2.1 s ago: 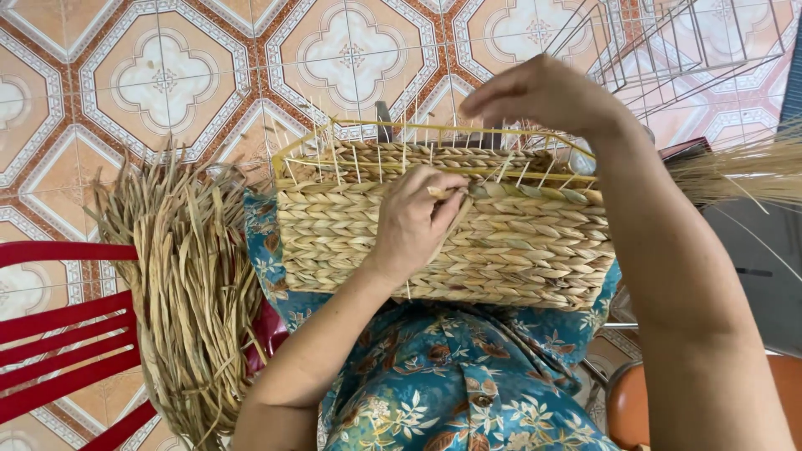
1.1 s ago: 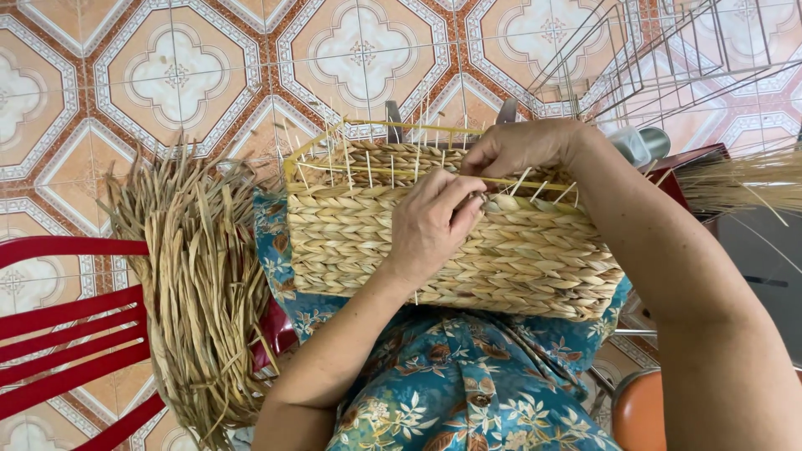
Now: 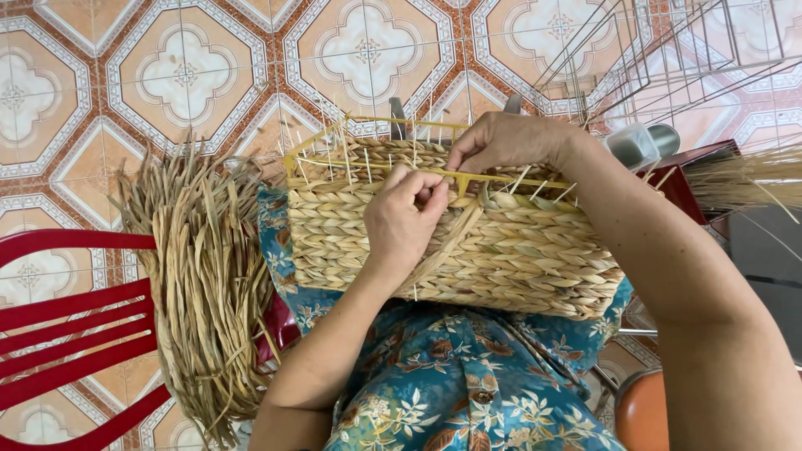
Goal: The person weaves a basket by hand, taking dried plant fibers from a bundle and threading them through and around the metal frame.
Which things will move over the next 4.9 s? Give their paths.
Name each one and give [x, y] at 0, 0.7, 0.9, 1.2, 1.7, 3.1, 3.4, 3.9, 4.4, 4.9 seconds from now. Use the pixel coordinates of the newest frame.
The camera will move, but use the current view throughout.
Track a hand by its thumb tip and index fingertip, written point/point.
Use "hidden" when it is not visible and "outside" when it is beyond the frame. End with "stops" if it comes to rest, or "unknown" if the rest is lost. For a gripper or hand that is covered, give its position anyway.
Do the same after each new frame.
woven basket with yellow metal frame: [457, 225] [462, 226] [466, 227] [466, 225] [466, 223] [476, 221] [480, 223] [477, 224] [482, 221] [485, 225]
dried plant fiber strand: [445, 251] [445, 251] [445, 251] [445, 251] [445, 251] hidden [359, 235] [361, 206] [385, 187] [354, 199]
left hand: [445, 185]/[437, 186] [411, 224]/[398, 223] [396, 229]/[383, 227] [382, 231]/[368, 201] [407, 214]/[411, 208] [460, 241]/[480, 194] [435, 232]/[436, 220] [450, 203]/[446, 195] [462, 214]/[462, 202] [413, 210]/[406, 186]
right hand: [456, 177]/[448, 179] [494, 201]/[499, 196] [487, 203]/[491, 195] [487, 198]/[489, 194] [489, 196]/[481, 185] [665, 217]/[679, 200] [492, 240]/[493, 199] [475, 192]/[480, 177] [489, 188]/[477, 180] [465, 204]/[464, 194]

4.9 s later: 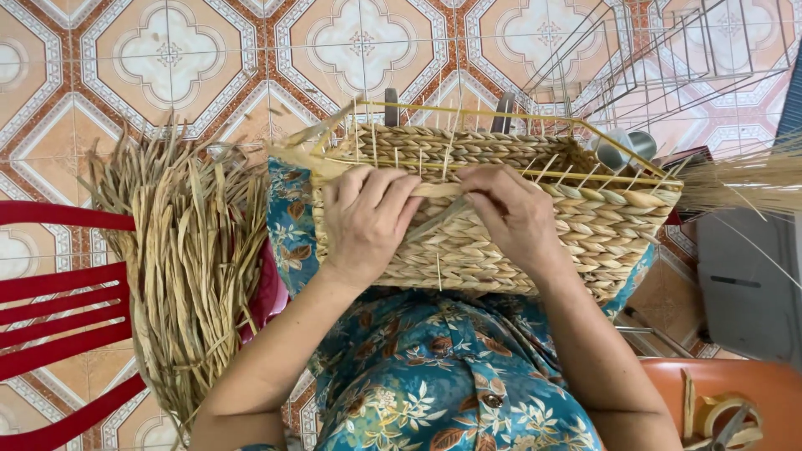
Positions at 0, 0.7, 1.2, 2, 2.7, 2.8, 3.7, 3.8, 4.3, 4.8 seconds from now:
woven basket with yellow metal frame: [489, 213] [486, 212] [483, 214] [483, 217] [463, 216] [466, 208] [468, 208] [464, 215] [487, 220] [490, 214]
dried plant fiber strand: [363, 179] [355, 194] [332, 197] [322, 241] [361, 242] [361, 242] [361, 242] [361, 242] hidden hidden
dried plant fiber strand: hidden hidden hidden hidden hidden hidden [166, 221] [260, 237] [277, 233] [295, 221]
left hand: [416, 196]/[411, 171] [440, 217]/[452, 197] [443, 186]/[445, 162] [414, 198]/[405, 190] [217, 276]/[218, 266] [176, 276]/[174, 275] [164, 240]/[158, 232] [256, 252]/[251, 230] [428, 228]/[429, 210] [452, 194]/[447, 182]
right hand: [468, 193]/[468, 182] [491, 185]/[487, 179] [465, 186]/[471, 172] [460, 182]/[463, 176] [545, 184]/[537, 175] [552, 183]/[546, 182] [514, 215]/[507, 210] [462, 253]/[458, 226] [479, 208]/[474, 200] [474, 212]/[486, 208]

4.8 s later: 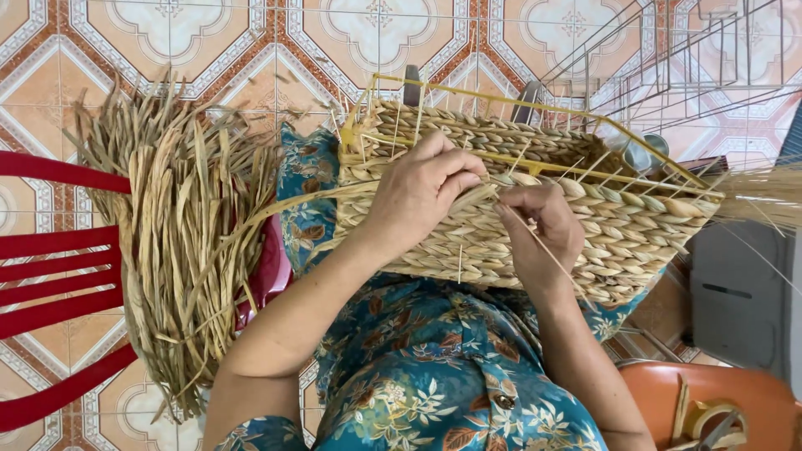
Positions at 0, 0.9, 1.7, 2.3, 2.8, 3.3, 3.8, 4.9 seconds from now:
dried plant fiber strand: [313, 195] [308, 184] [293, 215] [291, 203] [294, 180] [305, 85] [300, 140] [276, 190]
left hand: [479, 183]/[476, 169] [445, 194]/[453, 170] [464, 158]/[462, 147] [406, 169]/[401, 158] [441, 179]/[431, 173] [428, 176]/[424, 157] [439, 196]/[444, 187] [370, 196]/[349, 162]
right hand: [498, 203]/[512, 200] [495, 161]/[507, 152] [481, 164]/[486, 152] [477, 163]/[480, 158] [466, 174]/[465, 154] [455, 162]/[458, 150] [450, 166]/[444, 152] [419, 175]/[418, 156]

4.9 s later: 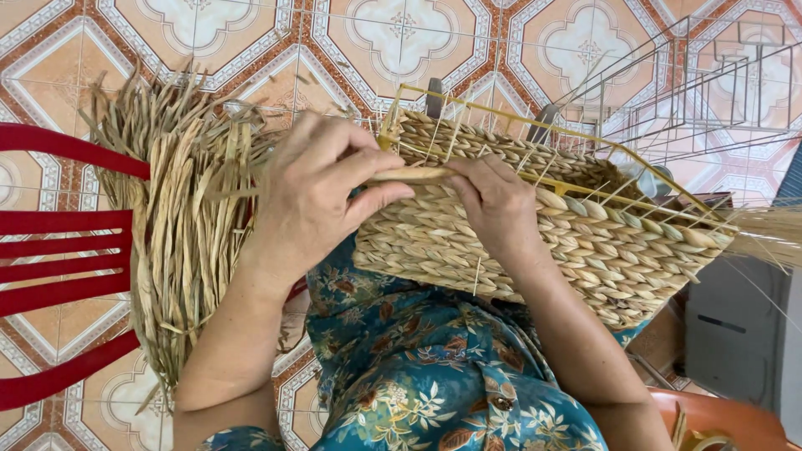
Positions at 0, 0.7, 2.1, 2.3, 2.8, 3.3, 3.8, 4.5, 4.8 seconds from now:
dried plant fiber strand: [313, 183] [318, 204] [317, 108] [287, 86] [292, 140] [296, 189] [298, 193] [300, 199] [269, 198]
left hand: [410, 196]/[393, 162] [451, 169]/[462, 173] [425, 198]/[400, 176] [435, 151]/[423, 142] [424, 175]/[409, 128] [404, 206]/[404, 170] [388, 157]/[365, 132] [422, 182]/[421, 173] [395, 160]/[383, 113]
right hand: [447, 182]/[448, 164] [478, 161]/[476, 148] [435, 162]/[438, 148] [446, 164]/[449, 150] [441, 164]/[435, 154] [442, 164]/[448, 158] [412, 164]/[414, 153] [429, 150]/[430, 142] [418, 163]/[414, 152]

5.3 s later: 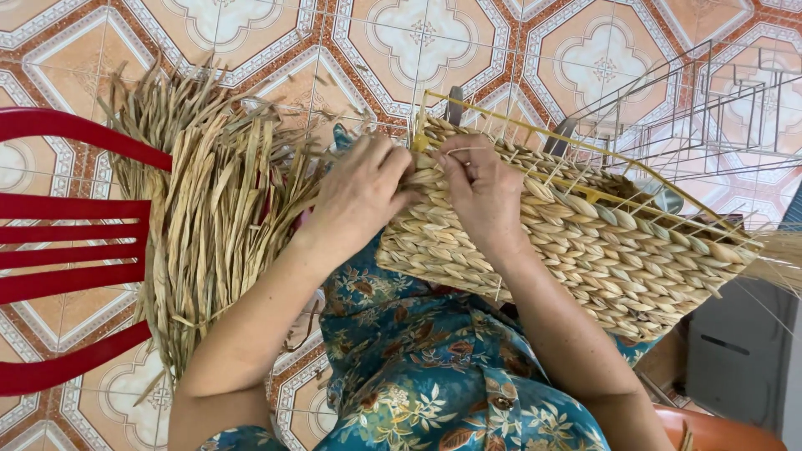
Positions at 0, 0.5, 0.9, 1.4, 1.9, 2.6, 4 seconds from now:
dried plant fiber strand: [237, 190] [166, 184] [272, 32] [344, 54] [273, 112] [325, 235] hidden
left hand: [420, 198]/[404, 166] [371, 152]/[365, 130] [410, 188]/[399, 176] [409, 152]/[418, 147] [409, 146]/[416, 148] [384, 143]/[381, 144] [294, 114]/[307, 123]
right hand: [449, 155]/[450, 144] [414, 172]/[415, 151] [431, 157]/[433, 148] [449, 197]/[430, 154] [457, 194]/[441, 165] [627, 264]/[621, 257] [626, 267]/[621, 266]

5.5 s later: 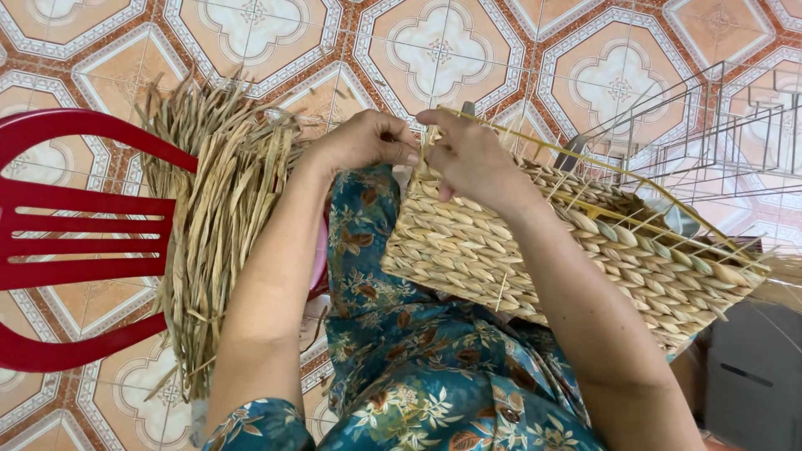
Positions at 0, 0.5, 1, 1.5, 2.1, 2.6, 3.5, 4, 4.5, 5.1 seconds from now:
woven basket with yellow metal frame: [564, 241] [578, 239] [542, 246] [554, 232] [558, 230] [574, 230] [575, 230] [555, 229] [578, 239] [588, 247]
left hand: [413, 161]/[414, 155] [364, 100]/[367, 93] [410, 123]/[411, 115] [445, 221]/[426, 180] [660, 295]/[666, 276] [698, 311]/[709, 293] [598, 301]/[630, 270] [668, 276]/[683, 246] [625, 285]/[636, 249] [613, 299]/[641, 280]
right hand: [428, 157]/[419, 127] [497, 130]/[498, 116] [785, 235]/outside [669, 306]/[676, 286] [681, 287]/[694, 278] [682, 286]/[689, 268] [680, 311]/[697, 292] [663, 284]/[682, 279] [668, 300]/[665, 279] [762, 329]/[746, 326]

